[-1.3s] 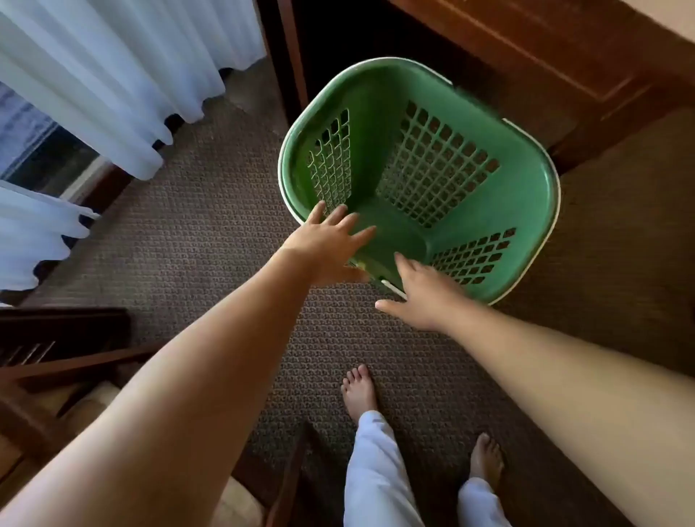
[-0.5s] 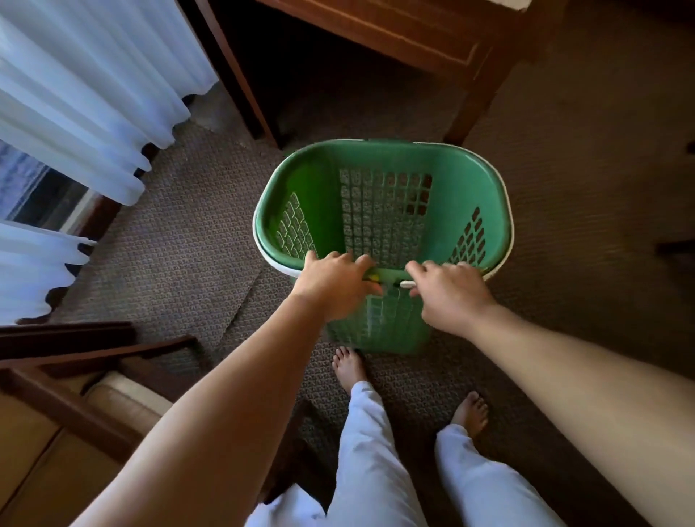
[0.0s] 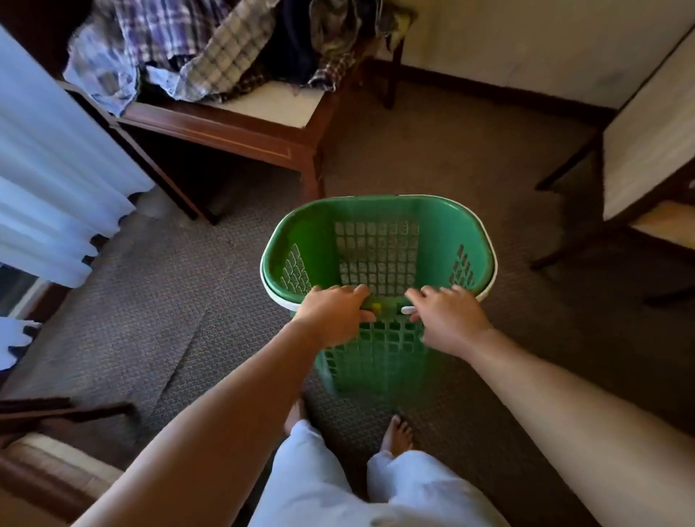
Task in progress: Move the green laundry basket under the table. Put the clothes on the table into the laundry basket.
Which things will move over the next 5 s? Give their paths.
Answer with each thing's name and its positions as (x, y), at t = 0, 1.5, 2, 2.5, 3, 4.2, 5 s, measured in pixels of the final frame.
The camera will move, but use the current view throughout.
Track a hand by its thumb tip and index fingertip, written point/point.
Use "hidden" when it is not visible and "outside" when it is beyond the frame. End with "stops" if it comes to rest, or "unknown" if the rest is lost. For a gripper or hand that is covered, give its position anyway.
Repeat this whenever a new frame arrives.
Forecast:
green laundry basket: (378, 277) (432, 123) (380, 149) (364, 171) (364, 176) (358, 190) (358, 190)
left hand: (374, 310)/(363, 298) (473, 104)/(460, 106) (442, 131)/(432, 132) (431, 157)/(412, 164) (442, 161)/(428, 175) (464, 39)/(439, 18) outside
right hand: (425, 324)/(410, 301) (502, 84)/(486, 85) (459, 115)/(445, 117) (445, 138)/(417, 136) (451, 146)/(430, 150) (496, 13)/(463, 0) outside

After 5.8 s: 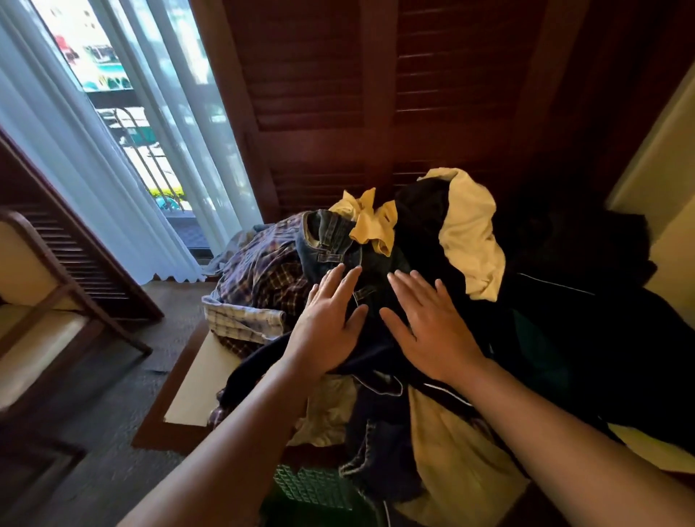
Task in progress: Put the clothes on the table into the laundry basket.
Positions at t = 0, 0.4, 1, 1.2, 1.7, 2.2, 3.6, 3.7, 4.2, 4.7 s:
yellow printed T-shirt: (367, 219) (367, 219) (362, 233) (362, 237) (380, 220) (462, 344) (658, 407) (641, 407) (676, 407) (642, 408)
dark teal garment: (534, 353) (534, 353) (534, 353) (534, 353) (534, 353) (534, 353) (534, 353) (534, 353) (528, 355) (601, 398)
left hand: (364, 306)/(354, 263) (357, 237)/(342, 209) (343, 231)/(329, 211) (344, 232)/(329, 212) (350, 243)/(334, 219) (385, 307)/(377, 278) (539, 376)/(525, 334) (553, 388)/(536, 335) (553, 377)/(536, 348) (593, 356)/(554, 332)
right hand: (387, 308)/(394, 272) (372, 219)/(378, 195) (336, 238)/(337, 218) (352, 234)/(345, 223) (385, 206)/(386, 196) (449, 324)/(472, 330) (666, 389)/(668, 364) (631, 394)/(640, 358) (670, 401)/(655, 363) (599, 409)/(573, 355)

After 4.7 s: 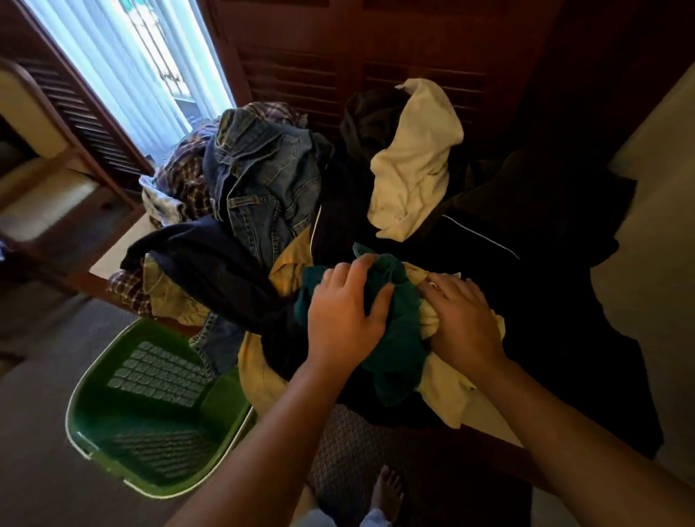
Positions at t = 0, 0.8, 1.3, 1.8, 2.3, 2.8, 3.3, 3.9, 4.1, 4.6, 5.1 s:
yellow printed T-shirt: (445, 348) (442, 339) (408, 331) (252, 367) (212, 392) (215, 446) (215, 446) (215, 446) (215, 446) (215, 446) hidden
dark teal garment: (380, 321) (359, 346) (281, 323) (26, 367) outside (23, 404) (41, 455) (41, 455) (41, 455) (41, 455) hidden
left hand: (390, 283)/(371, 254) (356, 354)/(363, 312) (273, 322)/(262, 285) (43, 366)/(30, 324) outside (40, 399)/(32, 361) (67, 379)/(63, 343) (79, 336)/(80, 301) (93, 322)/(96, 284) (207, 282)/(213, 239) (351, 255)/(337, 206)
right hand: (423, 342)/(419, 290) (398, 361)/(395, 301) (356, 338)/(373, 311) (119, 388)/(151, 356) (100, 425)/(125, 382) (97, 426)/(107, 367) (102, 404)/(119, 355) (95, 360)/(104, 313) (101, 348)/(111, 299) (239, 310)/(265, 266) (350, 271)/(362, 234)

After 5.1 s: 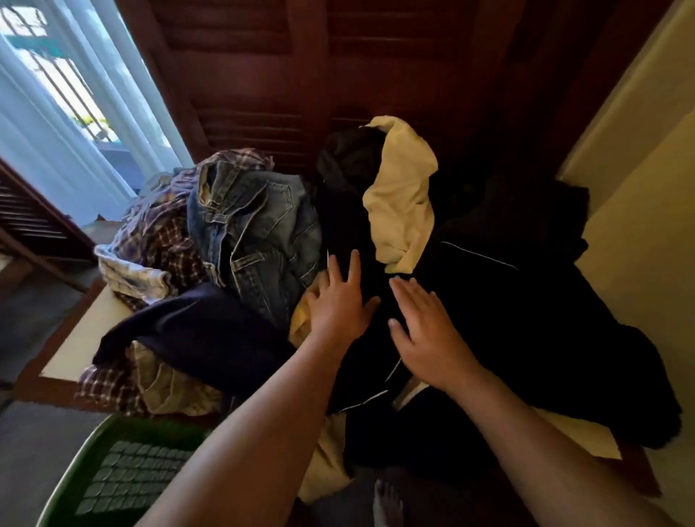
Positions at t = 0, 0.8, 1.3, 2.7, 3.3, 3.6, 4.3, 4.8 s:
navy garment with white piping: (353, 337) (358, 310) (377, 328) (370, 296) (382, 311) (359, 312) (9, 449) outside
cream cloth: (400, 196) (400, 196) (400, 196) (414, 219) (426, 239) (405, 253) (120, 409) outside
left hand: (377, 299)/(353, 251) (322, 237)/(317, 232) (374, 304)/(384, 251) (355, 249)/(346, 200) (360, 284)/(359, 236) (349, 292)/(327, 242) (11, 414)/outside outside
right hand: (391, 319)/(394, 278) (347, 269)/(341, 269) (379, 230)/(389, 197) (387, 236)/(404, 177) (429, 233)/(418, 203) (402, 243)/(395, 215) (138, 398)/(116, 365) outside

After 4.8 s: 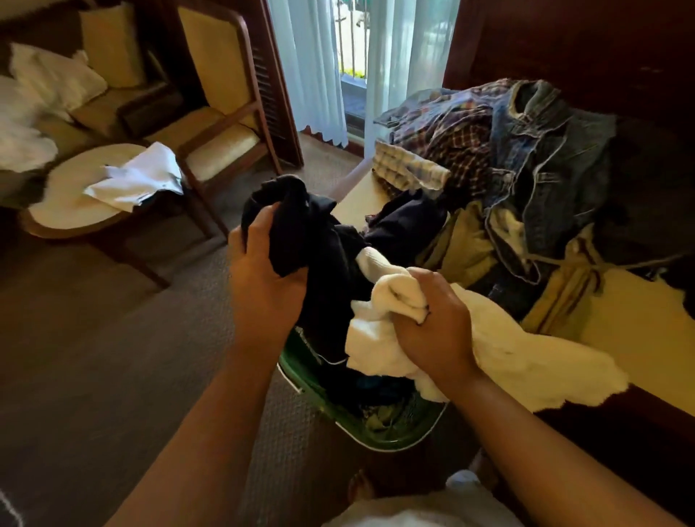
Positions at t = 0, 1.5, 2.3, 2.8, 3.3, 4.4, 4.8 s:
navy garment with white piping: (326, 266) (366, 323) (374, 371) stops
cream cloth: (424, 326) (390, 404) hidden hidden hidden hidden hidden
purple plaid shirt: (456, 117) (456, 117) (456, 117) (456, 117) (456, 117) (476, 95) (466, 100)
maroon checked shirt: (469, 161) (469, 161) (469, 161) (469, 161) (469, 161) (458, 148) (465, 141)
left hand: (304, 260)/(275, 209) (363, 338)/(327, 299) (358, 345)/(348, 313) (383, 262)/(374, 231) (418, 154)/(406, 130) (451, 105)/(459, 98) (463, 117)/(439, 115)
right hand: (402, 304)/(401, 275) (388, 370)/(395, 330) (379, 368)/(386, 328) (399, 283)/(404, 242) (438, 135)/(442, 106) (469, 86)/(481, 73) (492, 71)/(490, 87)

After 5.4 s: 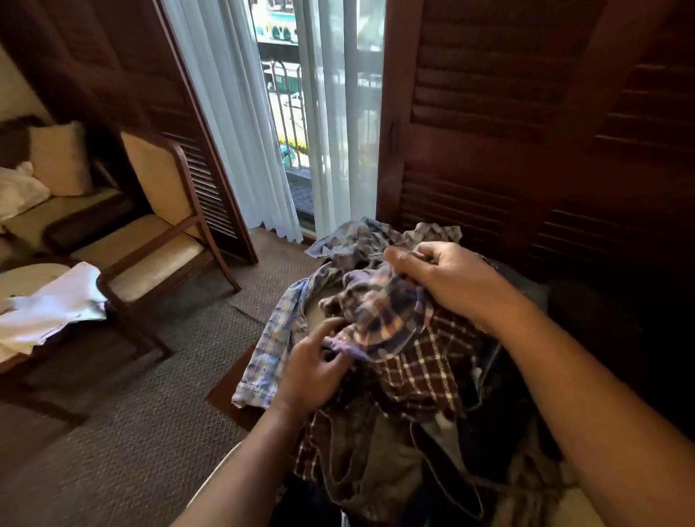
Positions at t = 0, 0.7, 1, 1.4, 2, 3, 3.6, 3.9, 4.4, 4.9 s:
purple plaid shirt: (380, 310) (382, 310) (385, 322) (387, 420) outside (488, 389) (545, 431) (545, 431) (466, 409) (463, 409)
maroon checked shirt: (413, 369) (387, 394) (384, 406) (317, 420) outside (398, 373) (417, 416) (354, 383) (339, 376) (331, 375)
left hand: (358, 350)/(355, 322) (387, 393)/(342, 335) (362, 384)/(349, 333) (296, 401)/(260, 354) (220, 524)/(171, 519) (413, 353)/(398, 341) (461, 340)/(456, 308) (379, 297)/(347, 266) (408, 366)/(366, 315) (406, 347)/(384, 321)
right hand: (384, 253)/(391, 270) (393, 343)/(382, 314) (415, 322)/(410, 320) (468, 367)/(463, 373) (445, 464)/(482, 461) (491, 348)/(469, 334) (433, 334)/(426, 281) (390, 298)/(371, 272) (448, 373)/(449, 349) (430, 427)/(426, 376)

